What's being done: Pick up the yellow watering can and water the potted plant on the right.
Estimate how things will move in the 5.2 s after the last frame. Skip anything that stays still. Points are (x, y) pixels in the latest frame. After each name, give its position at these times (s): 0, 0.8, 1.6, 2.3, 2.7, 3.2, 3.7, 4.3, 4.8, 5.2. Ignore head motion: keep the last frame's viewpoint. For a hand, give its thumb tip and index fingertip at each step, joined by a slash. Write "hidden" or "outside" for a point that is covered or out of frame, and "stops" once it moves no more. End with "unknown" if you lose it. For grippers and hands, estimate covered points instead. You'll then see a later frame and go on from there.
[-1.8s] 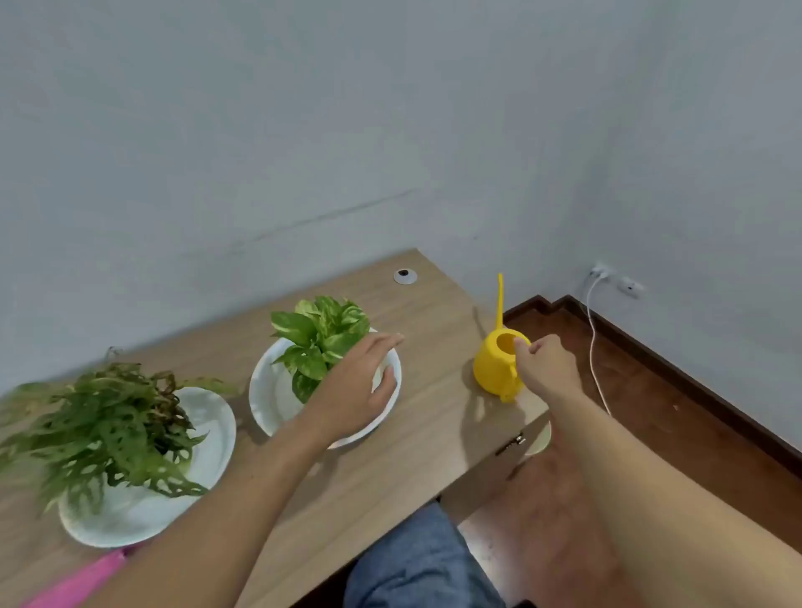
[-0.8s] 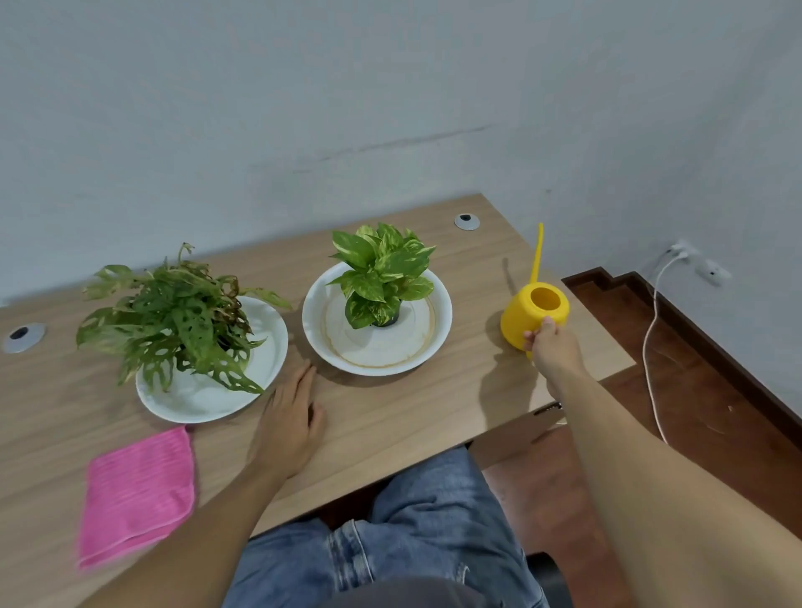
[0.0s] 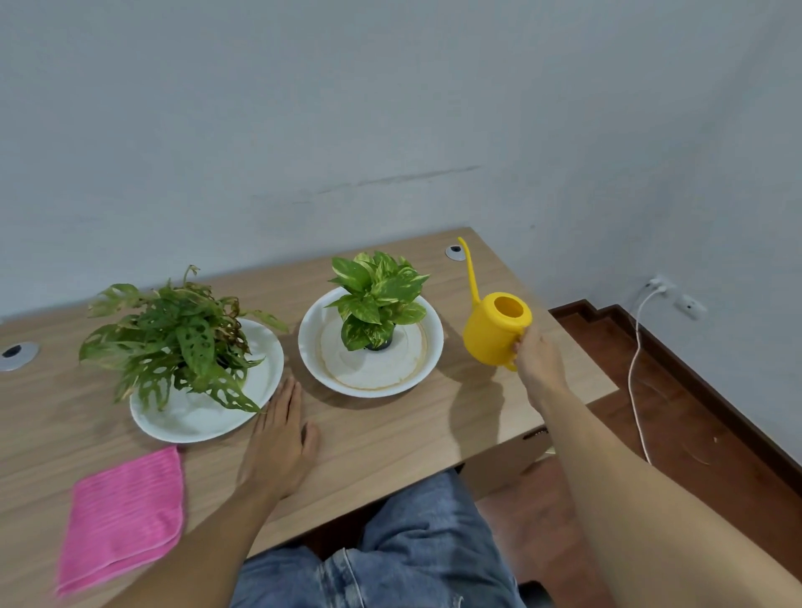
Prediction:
yellow watering can: (496, 328) (502, 267) (497, 273) (537, 295) (539, 276) (508, 281) (499, 297) (467, 291) (413, 279) (364, 274)
left hand: (307, 422)/(292, 385) (308, 421)/(292, 383) (309, 420)/(292, 382) (308, 420)/(293, 383) (309, 420)/(293, 383) (308, 419)/(293, 383) (308, 421)/(293, 385) (304, 422)/(292, 386) (281, 453)/(271, 415) (245, 470)/(239, 431)
right hand: (530, 326)/(508, 341) (542, 231)/(546, 263) (532, 229)/(549, 255) (572, 252)/(583, 279) (577, 236)/(598, 260) (540, 234)/(553, 262) (530, 252)/(548, 279) (494, 242)/(510, 268) (435, 225)/(450, 252) (380, 217)/(400, 240)

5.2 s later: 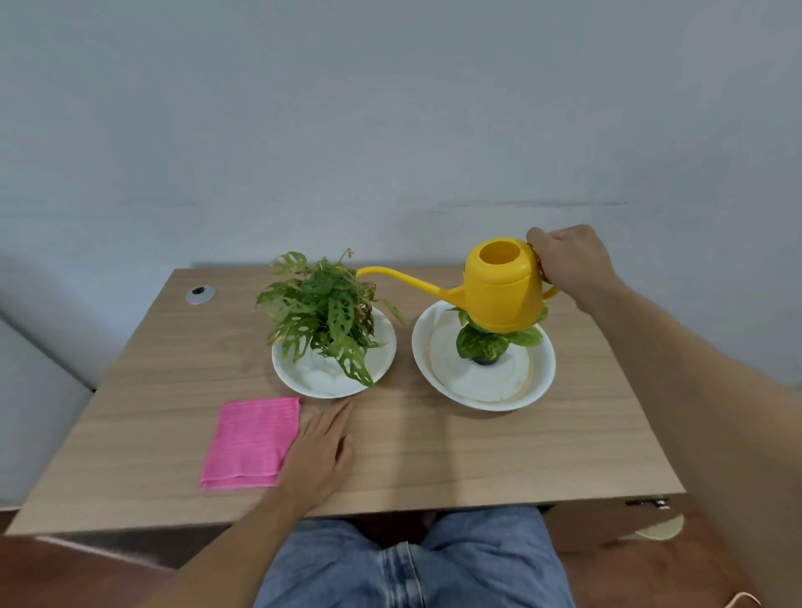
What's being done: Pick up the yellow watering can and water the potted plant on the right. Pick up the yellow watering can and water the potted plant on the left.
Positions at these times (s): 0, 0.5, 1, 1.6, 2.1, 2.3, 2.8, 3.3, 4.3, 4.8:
yellow watering can: (503, 286) (474, 279) (487, 266) (464, 281) (535, 326) (560, 350) (614, 383) (631, 405) stops
left hand: (348, 437)/(349, 401) (343, 438)/(340, 402) (340, 439)/(329, 402) (339, 437)/(328, 402) (341, 441)/(332, 410) (343, 446)/(341, 421) (402, 432)/(399, 398) (421, 417)/(413, 379) (406, 393)/(393, 357) (387, 391)/(372, 359)
right hand: (532, 236)/(548, 260) (501, 228)/(521, 253) (515, 220)/(523, 242) (489, 233)/(503, 257) (566, 282)/(579, 308) (600, 314)/(603, 338) (669, 369)/(661, 385) (683, 407)/(666, 419) (684, 405)/(645, 430) (674, 402)/(661, 411)

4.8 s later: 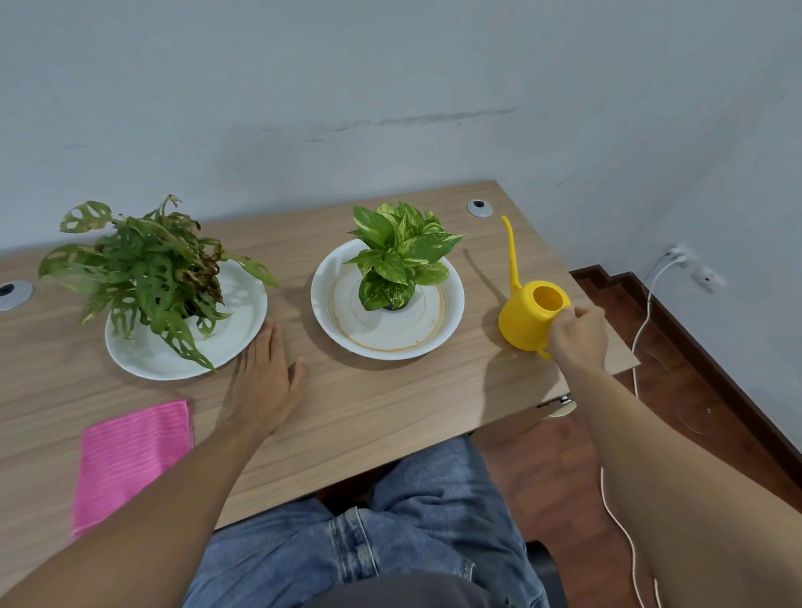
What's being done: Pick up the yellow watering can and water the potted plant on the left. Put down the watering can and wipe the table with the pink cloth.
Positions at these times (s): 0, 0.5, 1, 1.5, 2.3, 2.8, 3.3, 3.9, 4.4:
pink cloth: (132, 464) (132, 464) (132, 464) (144, 467) (174, 438) (208, 430) (293, 389) (307, 364) (306, 387)
left hand: (296, 364)/(271, 331) (286, 370)/(275, 342) (170, 427)/(176, 402) (64, 423)/(67, 389) (65, 425)/(57, 390) (118, 396)/(93, 370) (120, 395)/(88, 367) (156, 406)/(106, 384) (156, 406)/(103, 382)
right hand: (572, 314)/(561, 323) (475, 303)/(474, 306) (273, 365)/(282, 374) (88, 460)/(83, 432) (116, 450)/(98, 414) (156, 438)/(141, 403) (252, 389)/(243, 357) (275, 362)/(292, 324) (265, 392)/(269, 348)

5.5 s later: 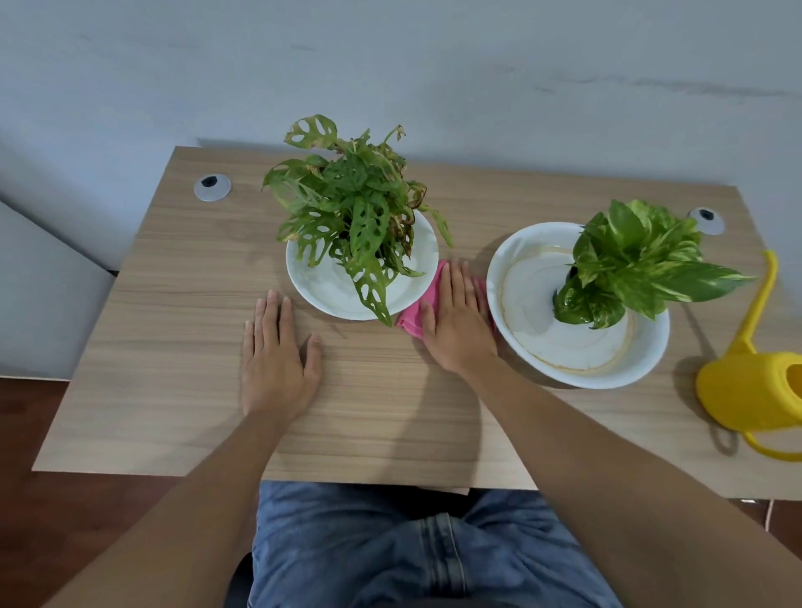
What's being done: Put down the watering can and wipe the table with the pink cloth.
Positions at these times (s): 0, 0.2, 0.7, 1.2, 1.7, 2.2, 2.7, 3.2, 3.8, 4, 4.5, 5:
pink cloth: (445, 303) (461, 348) (457, 338) (482, 372) (477, 355) (453, 294) (456, 282) (450, 313) (465, 256) (462, 268) (407, 361) (290, 361)
left hand: (310, 335)/(279, 301) (311, 336)/(278, 301) (315, 336)/(280, 300) (314, 338)/(281, 300) (314, 339)/(280, 300) (315, 340)/(279, 302) (316, 340)/(279, 302) (314, 340)/(279, 302) (317, 340)/(280, 303) (315, 340)/(281, 302) (300, 338)/(280, 300) (218, 338)/(219, 300)
right hand: (429, 300)/(451, 266) (443, 349)/(451, 303) (439, 339)/(448, 295) (464, 374)/(465, 324) (458, 355)/(465, 309) (435, 294)/(451, 260) (439, 278)/(462, 249) (433, 309)/(450, 275) (444, 251)/(462, 228) (439, 269)/(458, 241) (381, 362)/(393, 319) (259, 367)/(266, 318)

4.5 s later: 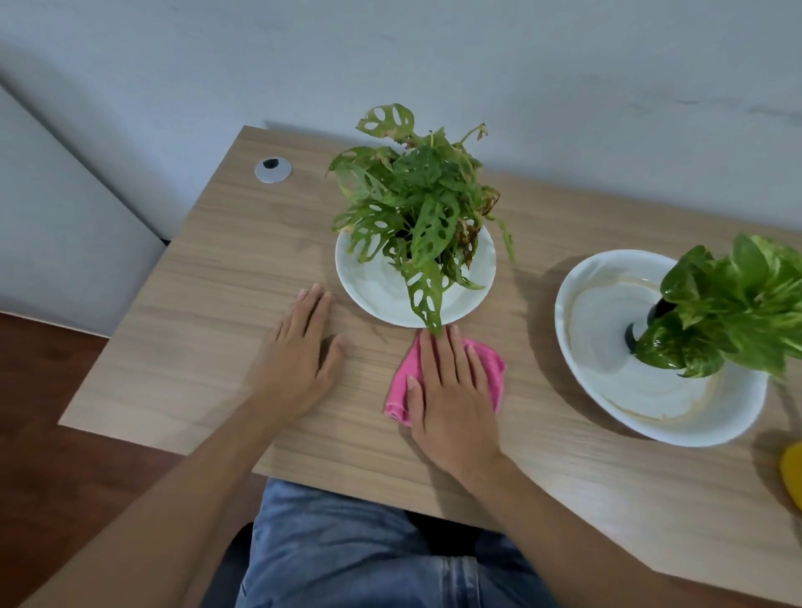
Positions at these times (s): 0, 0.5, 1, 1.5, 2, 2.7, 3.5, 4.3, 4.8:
pink cloth: (446, 379) (321, 357) (316, 358) (473, 391) (509, 361) (617, 477) (540, 394) (443, 390) (302, 367)
left hand: (337, 335)/(323, 293) (255, 322)/(262, 284) (260, 322)/(260, 284) (370, 370)/(368, 331) (451, 384)/(449, 336) (453, 389)/(447, 338) (453, 390)/(448, 338) (301, 349)/(303, 301) (236, 331)/(248, 295)
right hand: (418, 375)/(436, 332) (291, 359)/(306, 310) (286, 360)/(291, 311) (445, 389)/(449, 338) (480, 356)/(490, 313) (582, 467)/(585, 412) (510, 386)/(521, 338) (415, 391)/(423, 340) (271, 373)/(282, 322)

